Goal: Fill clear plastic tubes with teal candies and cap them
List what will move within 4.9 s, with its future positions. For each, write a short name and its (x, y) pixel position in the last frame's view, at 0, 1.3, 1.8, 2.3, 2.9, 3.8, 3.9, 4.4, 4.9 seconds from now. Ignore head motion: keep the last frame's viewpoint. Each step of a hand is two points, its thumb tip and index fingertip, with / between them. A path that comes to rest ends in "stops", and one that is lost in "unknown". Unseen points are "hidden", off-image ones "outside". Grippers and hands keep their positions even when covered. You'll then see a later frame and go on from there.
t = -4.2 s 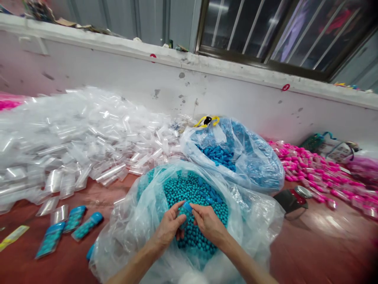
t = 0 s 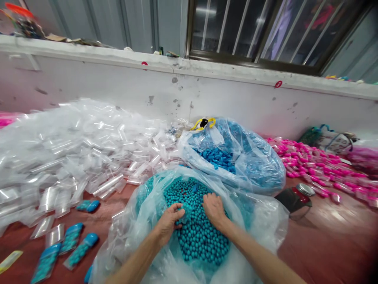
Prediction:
clear tube of teal candies with blue cap: (181, 215) (180, 215) (178, 217) (182, 219) (181, 220) (180, 228) (181, 225) (182, 228) (184, 228)
left hand: (187, 210)/(184, 208) (185, 211)/(183, 213) (183, 215)/(181, 216) (185, 219)/(182, 218) (183, 217)/(180, 220) (185, 219)/(183, 215) (186, 219)/(185, 212) (188, 221)/(186, 214) (189, 221)/(186, 211)
right hand: (206, 201)/(206, 201) (201, 206)/(196, 208) (195, 210)/(192, 215) (191, 214)/(190, 219) (191, 216)/(185, 213) (191, 223)/(185, 227) (193, 220)/(187, 221) (193, 222)/(188, 229) (194, 222)/(189, 225)

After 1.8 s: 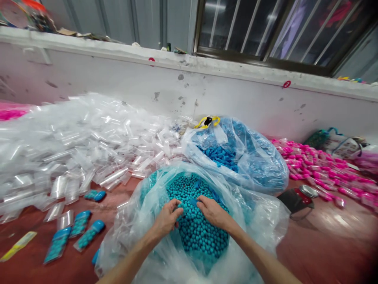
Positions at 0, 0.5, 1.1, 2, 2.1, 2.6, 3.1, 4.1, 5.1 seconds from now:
clear tube of teal candies with blue cap: (180, 211) (183, 213) (182, 214) (181, 221) (183, 218) (183, 221) (185, 221) (184, 218) (98, 225)
left hand: (184, 209)/(182, 209) (186, 212)/(183, 211) (184, 210)/(181, 213) (187, 212)/(185, 209) (188, 212)/(186, 206) (189, 214)/(187, 208) (191, 214)/(188, 206) unknown
right hand: (196, 205)/(193, 209) (193, 208)/(191, 213) (193, 210)/(187, 207) (192, 216)/(186, 220) (194, 213)/(189, 215) (194, 216)/(189, 222) (195, 215)/(190, 218) (182, 239)/(184, 202) (187, 182)/(184, 177)

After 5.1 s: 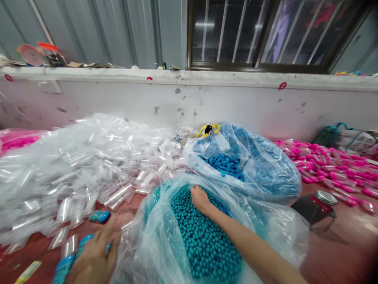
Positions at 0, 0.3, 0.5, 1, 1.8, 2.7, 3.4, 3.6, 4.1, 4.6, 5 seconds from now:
clear tube of teal candies with blue cap: (102, 251) (89, 259) stops
clear tube of teal candies with blue cap: hidden hidden (186, 205) (186, 229) (192, 229) (196, 218) (193, 220) (196, 223) (199, 229) (198, 231) (198, 233)
left hand: (120, 235)/(120, 220) (172, 226)/(176, 218) (183, 212)/(183, 200) (185, 235)/(186, 234) (198, 225)/(197, 221) (199, 225)/(196, 226) (200, 220)/(199, 220) (201, 224)/(199, 224) (202, 226)/(200, 224) (202, 229)/(197, 217) (203, 233)/(198, 218)
right hand: (192, 195)/(188, 191) (192, 187)/(188, 186) (190, 203)/(186, 204) (198, 205)/(197, 213) (203, 203)/(197, 203) (205, 199)/(201, 206) (207, 214)/(202, 206) (204, 216)/(199, 214) (204, 217)/(208, 224) (201, 217)/(205, 223) (202, 220)/(205, 225)

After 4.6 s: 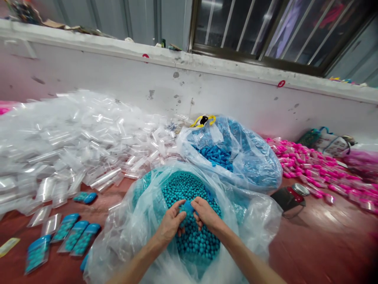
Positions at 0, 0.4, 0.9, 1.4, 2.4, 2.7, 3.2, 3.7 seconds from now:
clear tube of teal candies with blue cap: (185, 214) (185, 216) (184, 216) (183, 216) (179, 213) (179, 216) (174, 222) (58, 228)
left hand: (189, 212)/(185, 202) (190, 215)/(186, 202) (188, 213)/(185, 203) (188, 216)/(184, 203) (182, 212)/(180, 201) (181, 215)/(182, 203) (179, 214)/(181, 208) (62, 226)/(70, 214)
right hand: (189, 201)/(192, 206) (190, 204)/(192, 209) (188, 205)/(190, 211) (188, 207)/(191, 215) (184, 208)/(181, 199) (171, 237)/(176, 202) (168, 236)/(173, 204) (106, 240)/(85, 220)

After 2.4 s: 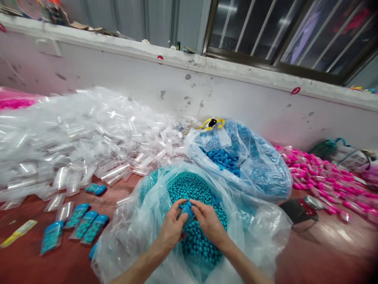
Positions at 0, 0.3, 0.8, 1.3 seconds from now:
clear tube of teal candies with blue cap: (185, 213) (185, 217) (181, 222) (73, 215)
left hand: (189, 212)/(186, 202) (188, 215)/(189, 204) (187, 214)/(187, 208) (77, 213)/(84, 203)
right hand: (191, 208)/(188, 200) (177, 236)/(183, 202) (174, 235)/(180, 204) (117, 231)/(99, 210)

